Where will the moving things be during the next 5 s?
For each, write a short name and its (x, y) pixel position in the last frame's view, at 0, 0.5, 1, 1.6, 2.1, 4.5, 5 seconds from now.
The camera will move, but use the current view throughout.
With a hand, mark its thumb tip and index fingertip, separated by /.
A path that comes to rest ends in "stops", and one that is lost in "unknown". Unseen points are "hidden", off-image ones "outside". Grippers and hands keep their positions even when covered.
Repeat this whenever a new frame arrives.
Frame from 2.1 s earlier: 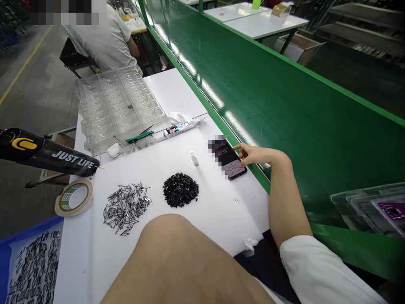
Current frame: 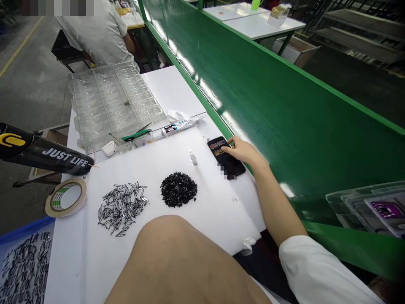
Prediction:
right hand: (222, 148)/(228, 146) (225, 146)/(228, 146) (223, 147)/(228, 146) (226, 144)/(228, 146) (228, 147)/(229, 147) (228, 144)/(222, 139) (223, 145)/(224, 136)

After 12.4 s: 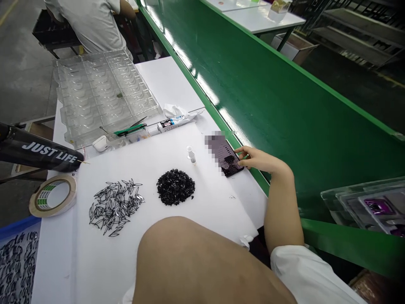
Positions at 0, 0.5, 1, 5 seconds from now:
right hand: (237, 163)/(233, 153) (233, 147)/(233, 152) (230, 131)/(228, 143) (228, 140)/(227, 143)

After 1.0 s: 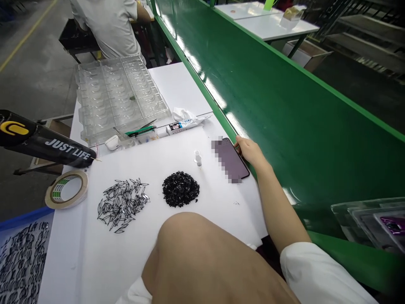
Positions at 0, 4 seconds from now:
right hand: (238, 137)/(235, 149) (236, 146)/(234, 148)

